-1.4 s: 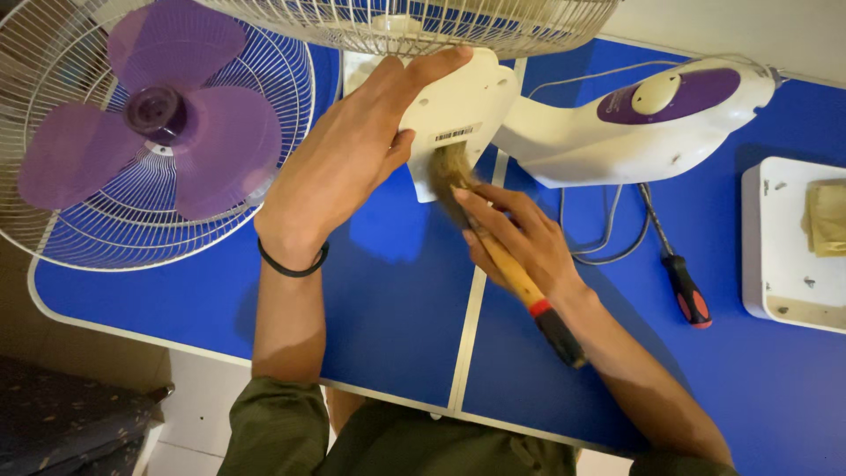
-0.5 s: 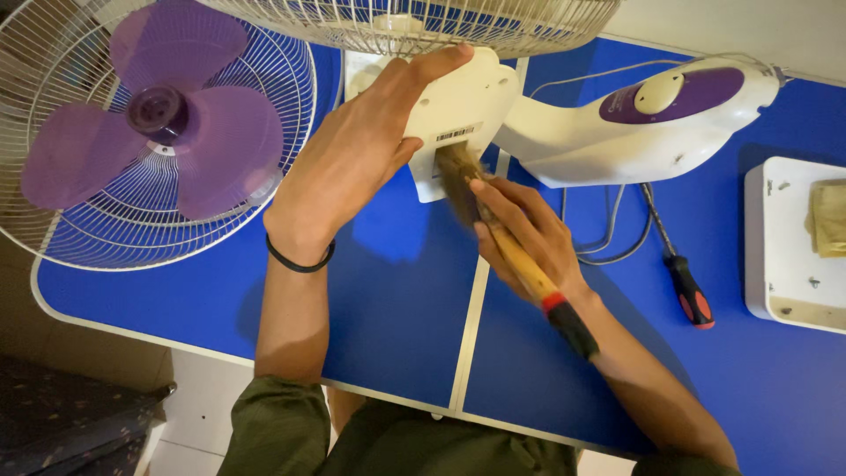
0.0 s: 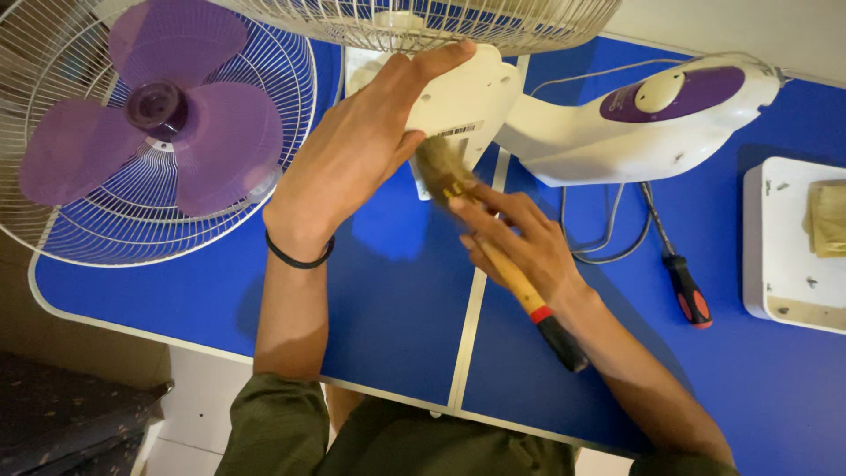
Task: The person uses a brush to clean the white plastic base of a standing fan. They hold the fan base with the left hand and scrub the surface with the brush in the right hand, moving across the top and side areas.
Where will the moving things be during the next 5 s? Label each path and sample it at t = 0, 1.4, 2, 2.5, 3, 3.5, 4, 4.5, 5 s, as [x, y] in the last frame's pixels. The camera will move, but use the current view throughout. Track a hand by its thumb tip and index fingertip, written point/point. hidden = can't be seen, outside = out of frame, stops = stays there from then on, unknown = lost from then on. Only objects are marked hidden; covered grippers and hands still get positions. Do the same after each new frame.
wooden-handled paintbrush: [502, 260] [489, 259] [499, 247] [492, 256] [533, 230] [514, 238] [559, 221] [586, 220] [604, 228]
left hand: [419, 141]/[461, 44] [400, 107]/[458, 37] [396, 101]/[459, 33] [386, 108]/[464, 32] [404, 107]/[450, 41] [406, 118]/[437, 36] [410, 132]/[437, 52] [411, 132]/[432, 61] [406, 138]/[433, 75]
right hand: [469, 240]/[457, 204] [452, 240]/[425, 201] [456, 223]/[433, 181] [458, 233]/[430, 194] [490, 196]/[496, 146] [475, 209]/[466, 165] [519, 181]/[541, 134] [539, 172]/[559, 121] [561, 178]/[585, 132]

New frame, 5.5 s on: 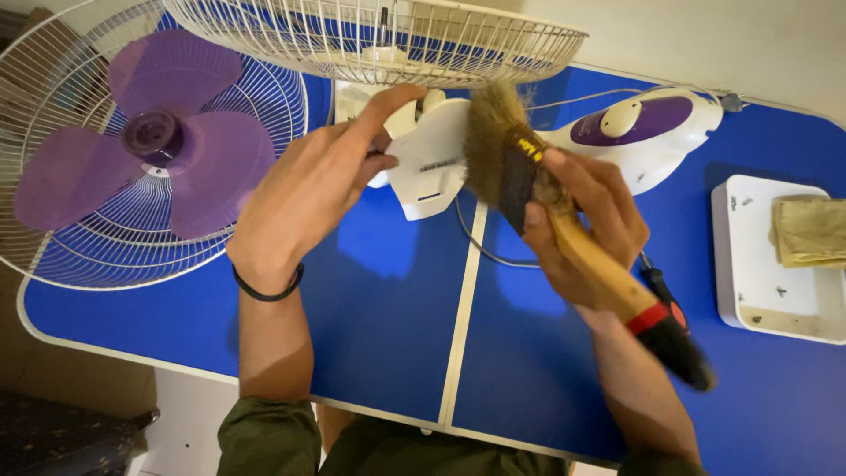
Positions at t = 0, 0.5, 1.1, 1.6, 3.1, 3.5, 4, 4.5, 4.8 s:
wooden-handled paintbrush: [576, 239] [556, 258] [562, 228] [552, 242] [467, 271] [478, 261] [475, 279] [457, 289] [460, 292]
left hand: [390, 163]/[414, 84] [373, 174]/[433, 79] [375, 166]/[430, 74] [365, 164]/[428, 76] [355, 168]/[431, 77] [368, 159]/[431, 79] [385, 156]/[432, 77] [400, 163]/[439, 84] [394, 152]/[430, 73]
right hand: [529, 200]/[554, 154] [511, 214]/[526, 175] [516, 213]/[512, 164] [504, 214]/[504, 169] [434, 256]/[400, 224] [452, 242]/[433, 209] [448, 260]/[430, 227] [435, 276]/[406, 246] [434, 280]/[406, 249]

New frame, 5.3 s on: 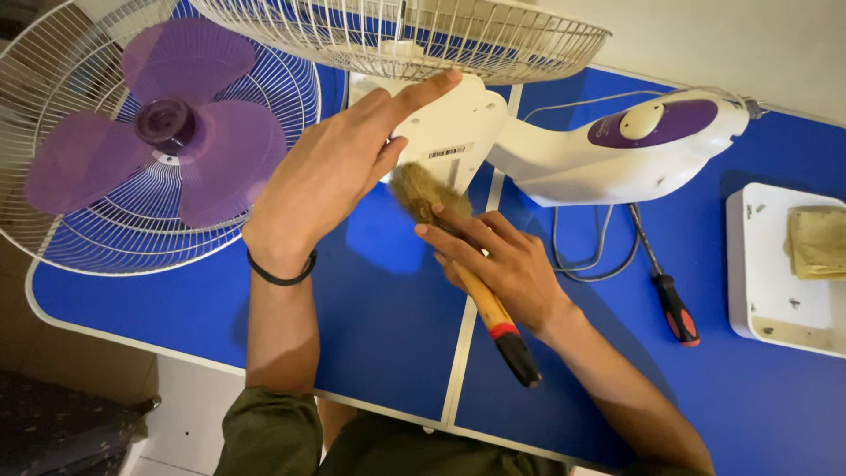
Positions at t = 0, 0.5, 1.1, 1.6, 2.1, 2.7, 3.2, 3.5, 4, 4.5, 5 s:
wooden-handled paintbrush: [469, 276] [470, 281] [513, 261] [510, 249] [478, 267] [472, 261] [493, 257] [556, 227] [562, 223] [529, 249] [485, 267]
left hand: [406, 146]/[449, 67] [408, 146]/[448, 66] [408, 148]/[450, 65] [405, 149]/[449, 61] [407, 167]/[449, 63] [404, 164]/[447, 63] [386, 158]/[415, 77] [392, 150]/[415, 76] [390, 152]/[418, 70] [392, 156]/[434, 70] [426, 146]/[452, 73]
right hand: [450, 267]/[426, 230] [445, 268]/[420, 235] [484, 234]/[481, 214] [479, 223]/[482, 185] [454, 251]/[422, 216] [443, 241]/[401, 205] [459, 231]/[430, 195] [513, 182]/[518, 135] [526, 194]/[529, 149] [503, 222]/[500, 190] [465, 251]/[450, 217]

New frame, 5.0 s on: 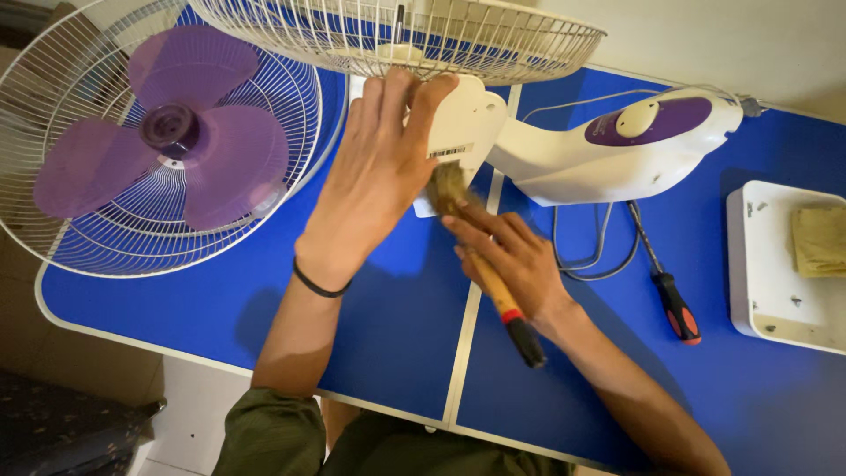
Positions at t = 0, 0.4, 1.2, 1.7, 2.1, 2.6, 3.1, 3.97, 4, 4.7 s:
wooden-handled paintbrush: [484, 268] [492, 271] [477, 286] [473, 285] [462, 279] [500, 268] [494, 260] [496, 264] [493, 263] [498, 254]
left hand: [424, 150]/[449, 78] [431, 139]/[456, 75] [420, 132]/[450, 74] [430, 139]/[457, 75] [426, 135]/[453, 78] [414, 131]/[447, 80] [419, 133]/[457, 75] [414, 134]/[455, 75] [414, 134]/[455, 76] [409, 139]/[450, 78]
right hand: [465, 253]/[449, 219] [468, 246]/[453, 218] [459, 276]/[430, 249] [450, 266]/[427, 233] [448, 273]/[419, 246] [482, 260]/[452, 225] [479, 258]/[458, 224] [480, 238]/[469, 201] [476, 241]/[466, 202] [492, 252]/[462, 213]

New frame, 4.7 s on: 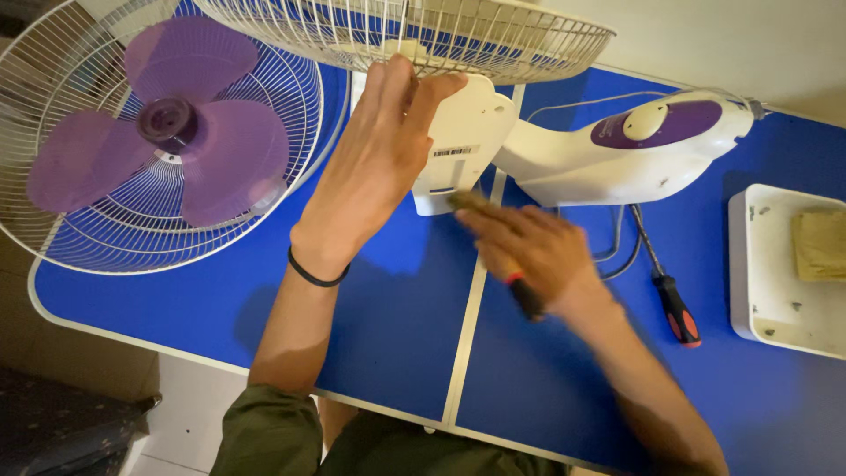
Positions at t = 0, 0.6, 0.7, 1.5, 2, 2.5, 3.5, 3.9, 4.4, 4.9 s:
wooden-handled paintbrush: [500, 254] [535, 248] [540, 245] [605, 265] [604, 256] [553, 253] [546, 250] [582, 244] [585, 245] [565, 240]
white plastic fan base plate: [457, 140] [457, 138] [457, 142] [469, 163] [468, 154] [467, 143] [466, 145] [464, 146] [462, 157] [457, 154]
left hand: [413, 136]/[456, 75] [425, 146]/[458, 70] [427, 149]/[466, 69] [477, 167]/[478, 120] [472, 134]/[486, 89] [437, 131]/[470, 73] [446, 130]/[462, 80] [457, 133]/[475, 81] [457, 137]/[473, 85] [440, 134]/[466, 75]
right hand: [493, 252]/[465, 213] [510, 222]/[495, 191] [515, 228]/[499, 195] [544, 244]/[539, 203] [556, 216]/[569, 176] [508, 207]/[516, 168] [513, 198]/[518, 160] [541, 193]/[557, 149] [539, 198]/[552, 153] [525, 188]/[545, 147]

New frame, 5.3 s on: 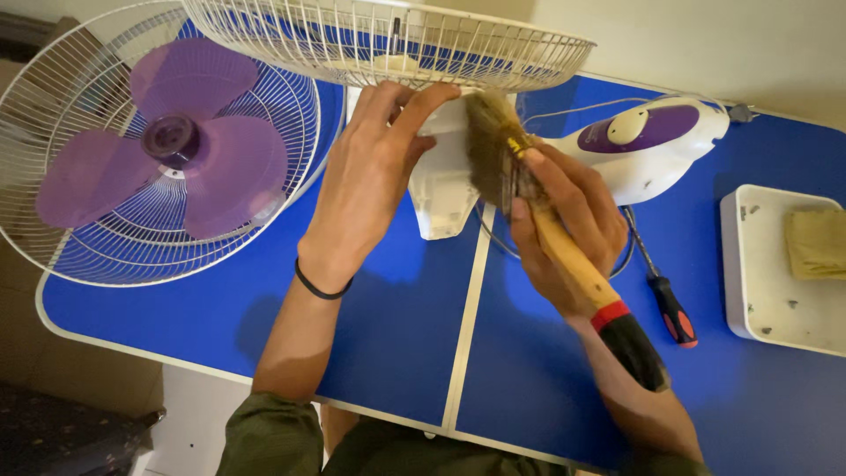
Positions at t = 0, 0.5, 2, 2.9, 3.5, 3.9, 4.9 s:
wooden-handled paintbrush: [559, 245] [522, 254] [523, 255] [596, 241] [614, 238] [616, 241] [580, 244]
left hand: [429, 143]/[450, 87] [424, 149]/[449, 87] [414, 160]/[449, 93] [424, 157]/[454, 93] [417, 158]/[454, 90] [419, 159]/[453, 91] [419, 160]/[467, 94]
right hand: [518, 189]/[533, 153] [487, 219]/[477, 179] [482, 223]/[477, 176] [545, 197]/[549, 148] [551, 197]/[557, 147] [547, 196]/[557, 146] [535, 201]/[545, 155]

